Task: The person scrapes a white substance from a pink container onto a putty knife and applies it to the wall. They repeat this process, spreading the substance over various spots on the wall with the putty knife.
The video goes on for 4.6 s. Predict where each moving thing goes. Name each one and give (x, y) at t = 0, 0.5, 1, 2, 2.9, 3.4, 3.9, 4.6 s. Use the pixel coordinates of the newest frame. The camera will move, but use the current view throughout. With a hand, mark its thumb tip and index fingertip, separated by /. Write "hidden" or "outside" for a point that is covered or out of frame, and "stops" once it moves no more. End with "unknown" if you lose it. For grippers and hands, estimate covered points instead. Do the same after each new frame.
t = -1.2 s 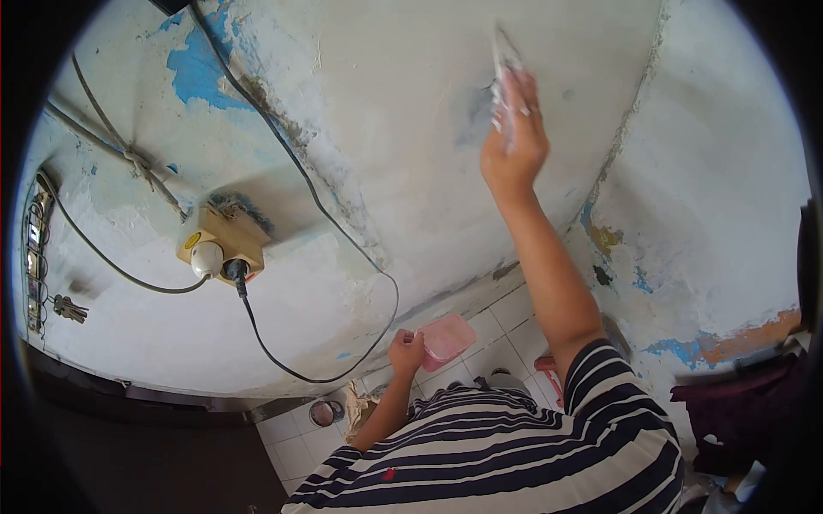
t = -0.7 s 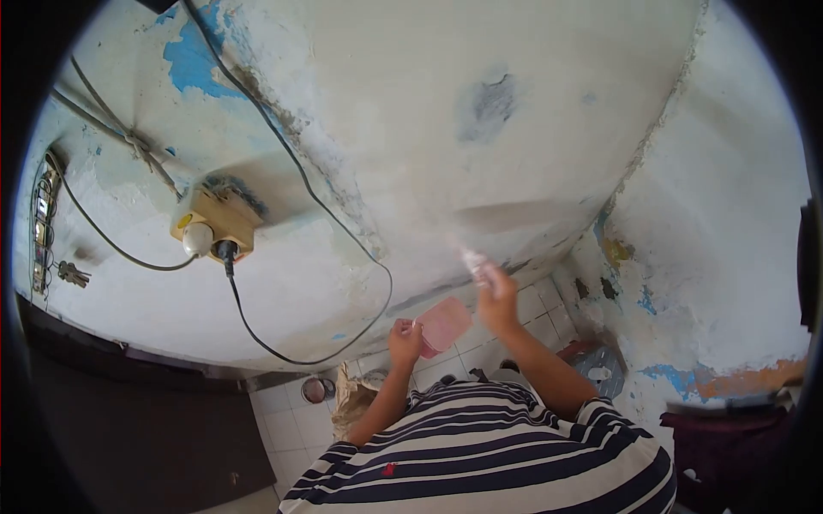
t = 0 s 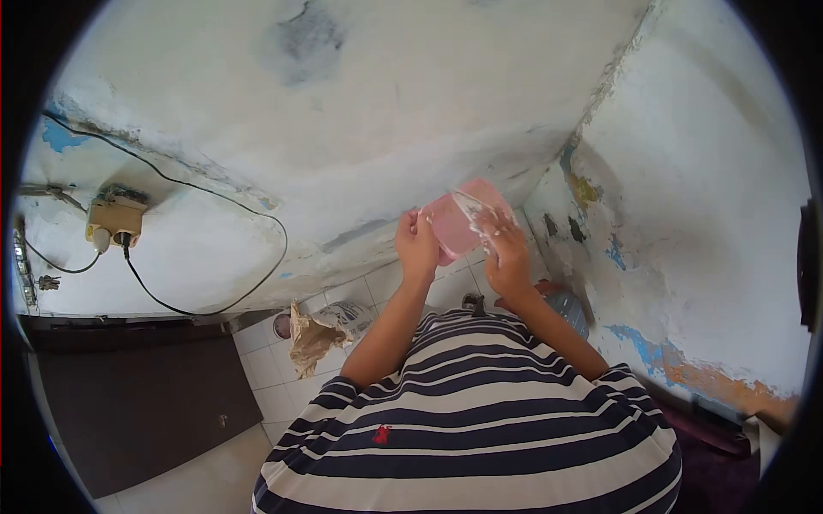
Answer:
pink plastic container: (460, 221) (464, 207) (471, 207) (478, 213) (482, 207) (455, 192) (479, 198) (486, 215)
red putty knife: (473, 212) (488, 236) (535, 211) (558, 183) (495, 215) (514, 240) (536, 191) (517, 238)
left hand: (426, 214)/(427, 214) (415, 201)/(423, 211) (429, 204)/(436, 201) (437, 208)/(441, 207) (428, 199)/(439, 191) (397, 192)/(410, 183) (452, 207)/(451, 191) (477, 218)/(470, 209)
right hand: (491, 243)/(480, 218) (505, 260)/(485, 240) (558, 242)/(542, 220) (578, 200)/(576, 179) (516, 251)/(498, 233) (535, 263)/(522, 250) (556, 201)/(540, 179) (527, 222)/(507, 211)

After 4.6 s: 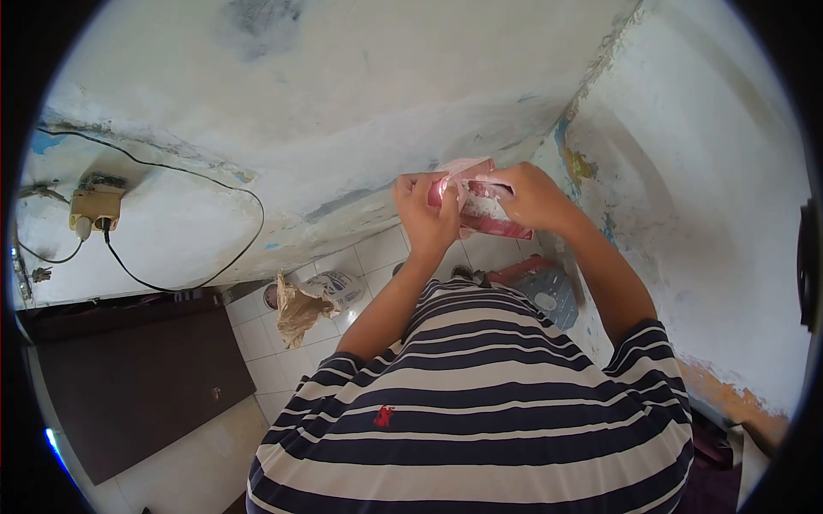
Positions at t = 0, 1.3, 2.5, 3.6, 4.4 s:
pink plastic container: (460, 186) (430, 212) (313, 248) (314, 241) (315, 249)
red putty knife: (492, 212) (480, 212) (284, 30) (265, 51) (265, 109)
left hand: (450, 189)/(443, 179) (406, 201)/(401, 199) (293, 236)/(292, 235) (292, 229)/(292, 228) (295, 236)/(295, 235)
right hand: (504, 195)/(483, 183) (504, 204)/(490, 194) (284, 78)/(272, 42) (258, 87)/(256, 49) (261, 147)/(249, 123)

